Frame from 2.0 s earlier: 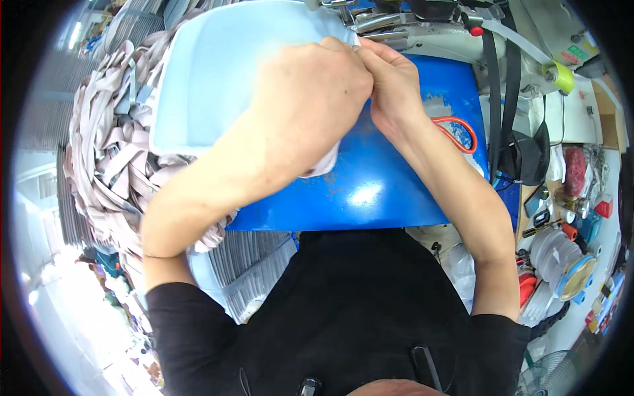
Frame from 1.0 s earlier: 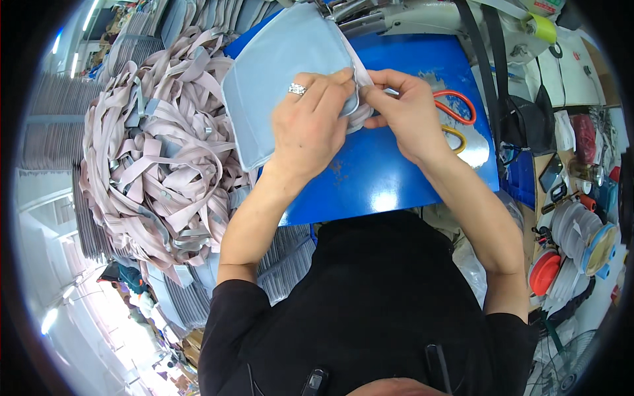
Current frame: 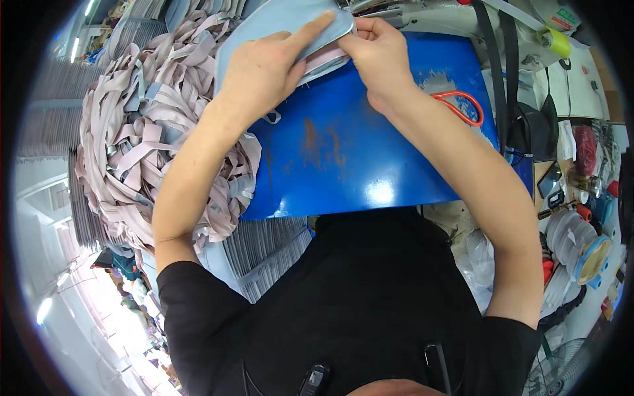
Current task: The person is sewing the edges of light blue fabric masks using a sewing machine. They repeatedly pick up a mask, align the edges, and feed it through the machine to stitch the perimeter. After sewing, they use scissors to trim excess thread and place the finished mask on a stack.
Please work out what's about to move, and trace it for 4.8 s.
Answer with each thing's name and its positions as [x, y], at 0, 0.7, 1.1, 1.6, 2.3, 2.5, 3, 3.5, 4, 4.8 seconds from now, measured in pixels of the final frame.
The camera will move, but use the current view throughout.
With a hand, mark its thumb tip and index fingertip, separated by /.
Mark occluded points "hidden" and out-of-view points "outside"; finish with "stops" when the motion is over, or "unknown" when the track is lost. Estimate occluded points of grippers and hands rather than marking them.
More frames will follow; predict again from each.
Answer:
light blue fabric panel: [277, 25] [200, 44] [220, 50] [295, 108] [328, 109] [323, 96] [308, 89] [309, 87] [299, 69] [284, 39]
left hand: [301, 59]/[334, 21] [308, 35]/[327, 23] [321, 27]/[334, 16] [359, 42]/[354, 31] [264, 99]/[249, 88] [256, 104]/[257, 85] [251, 97]/[241, 74] [256, 102]/[247, 82] [245, 90]/[239, 71] [244, 62]/[236, 46]
right hand: [337, 33]/[340, 25] [345, 33]/[345, 31] [346, 28]/[347, 31] [360, 31]/[351, 32] [375, 68]/[358, 58] [369, 49]/[352, 42] [459, 5]/[432, 9] [364, 58]/[364, 52] [370, 44]/[353, 36] unknown

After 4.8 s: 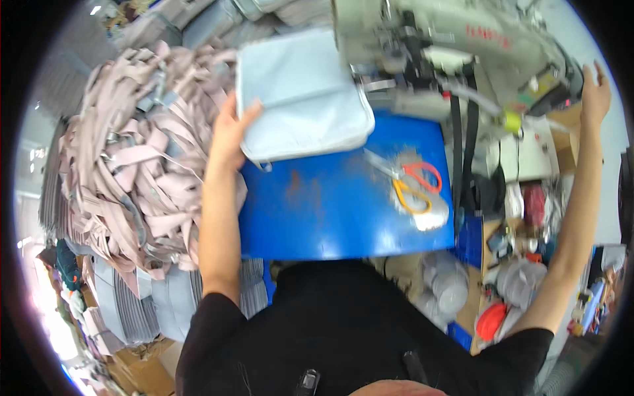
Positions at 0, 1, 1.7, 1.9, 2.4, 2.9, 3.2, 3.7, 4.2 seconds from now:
light blue fabric panel: [300, 96] [285, 128] [273, 115] [258, 8] hidden hidden hidden hidden hidden
red and yellow handled scissors: [406, 180] [402, 188] [370, 142] [378, 160] [375, 165] [389, 148] [392, 147] [389, 145] [399, 151]
pink zipper strip: hidden hidden hidden hidden hidden hidden [66, 145] [63, 106] [150, 188]
left hand: [265, 105]/[257, 88] [259, 157]/[252, 142] [249, 128]/[236, 111] [235, 33]/[217, 21] outside [52, 132]/[53, 143] [52, 123]/[51, 134] unknown
right hand: [587, 66]/[594, 68] [423, 210]/[419, 167] [362, 154]/[372, 134] [371, 171]/[381, 148] [376, 176]/[382, 149] [401, 160]/[398, 144] [402, 168]/[403, 153] [387, 162]/[388, 145] [115, 123]/[122, 116]

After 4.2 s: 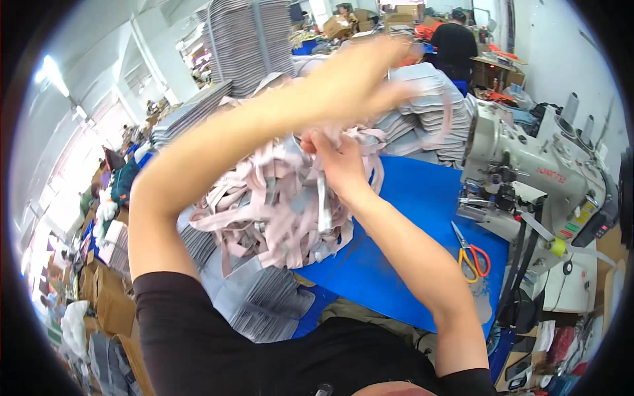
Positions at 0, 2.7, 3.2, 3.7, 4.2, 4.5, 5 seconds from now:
light blue panel with mesh pocket: hidden hidden [374, 270] [390, 284] [390, 271] [396, 275] [391, 274]
pink zipper strip: [325, 188] [418, 242] [458, 247] [458, 251] [422, 242] [418, 250] [407, 242]
right hand: [314, 134]/[313, 133] [434, 291]/[430, 281] [459, 280]/[467, 256] [472, 282]/[472, 269] [420, 258]/[412, 260] [417, 265]/[420, 270] [417, 273]/[423, 277]

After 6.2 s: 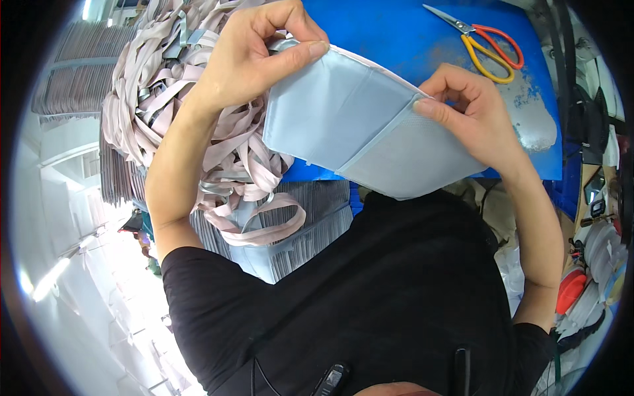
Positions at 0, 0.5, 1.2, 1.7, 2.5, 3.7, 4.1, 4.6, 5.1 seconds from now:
light blue panel with mesh pocket: [369, 124] [367, 76] [372, 35] [383, 31] outside [395, 14] outside outside [349, 61]
pink zipper strip: [367, 62] hidden hidden [413, 102] [416, 57] outside [443, 49] [417, 25] [427, 38]
left hand: [315, 54]/[309, 49] outside outside outside [332, 10]/outside [425, 48]/outside [355, 38]/[424, 6] outside outside
right hand: [418, 109]/[418, 103] [427, 43]/[415, 40] outside outside outside outside [436, 2]/outside outside outside

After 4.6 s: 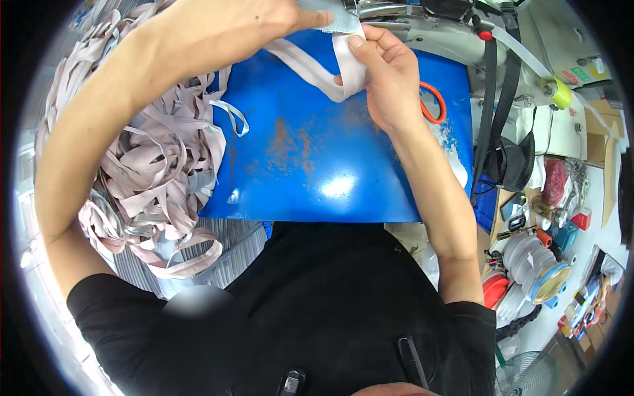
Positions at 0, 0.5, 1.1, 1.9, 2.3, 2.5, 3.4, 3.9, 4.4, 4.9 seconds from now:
light blue panel with mesh pocket: [322, 14] [261, 123] [314, 97] [316, 15] [250, 75] [285, 94] [303, 64] [283, 70] [262, 23] [299, 23]
pink zipper strip: [339, 81] [346, 96] [363, 57] [324, 96] [337, 110] [341, 154] [323, 119] [366, 105] [343, 57] [328, 55]
left hand: [261, 30]/[307, 11] [332, 55]/[343, 41] [300, 172]/[350, 144] [271, 37]/[320, 22] [315, 50]/[313, 38] [352, 57]/[343, 52] [296, 100]/[314, 70] [335, 125]/[369, 102] [340, 47]/[365, 28] [293, 46]/[338, 20]
right hand: [355, 38]/[347, 30] [354, 37]/[347, 30] [356, 61]/[342, 49] [355, 42]/[348, 30] [353, 38]/[348, 30] [354, 46]/[350, 33] [342, 86]/[354, 54] [365, 103]/[354, 86] [356, 36]/[345, 31] [334, 32]/[339, 27]

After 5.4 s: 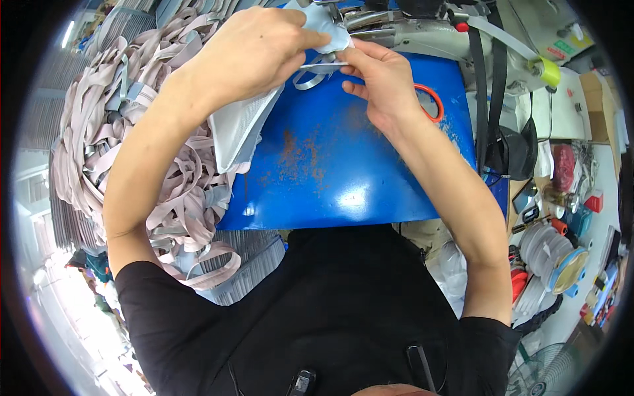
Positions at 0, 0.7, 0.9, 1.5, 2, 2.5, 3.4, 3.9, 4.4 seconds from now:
light blue panel with mesh pocket: [253, 99] [322, 130] [322, 126] [322, 119] [296, 106] [293, 101] [271, 43] [281, 33] [268, 74]
left hand: [296, 49]/[326, 35] [345, 52]/[340, 42] [329, 56]/[332, 34] [332, 63]/[348, 40] [244, 109]/[231, 83] [228, 103]/[217, 75] [211, 31]/[201, 18] [240, 44]/[241, 35] [248, 101]/[239, 93]
right hand: [339, 51]/[337, 46] [351, 45]/[342, 44] [348, 72]/[346, 60] [354, 56]/[336, 50] [405, 31]/[383, 35] [383, 49]/[374, 54] [376, 56]/[373, 33] unknown

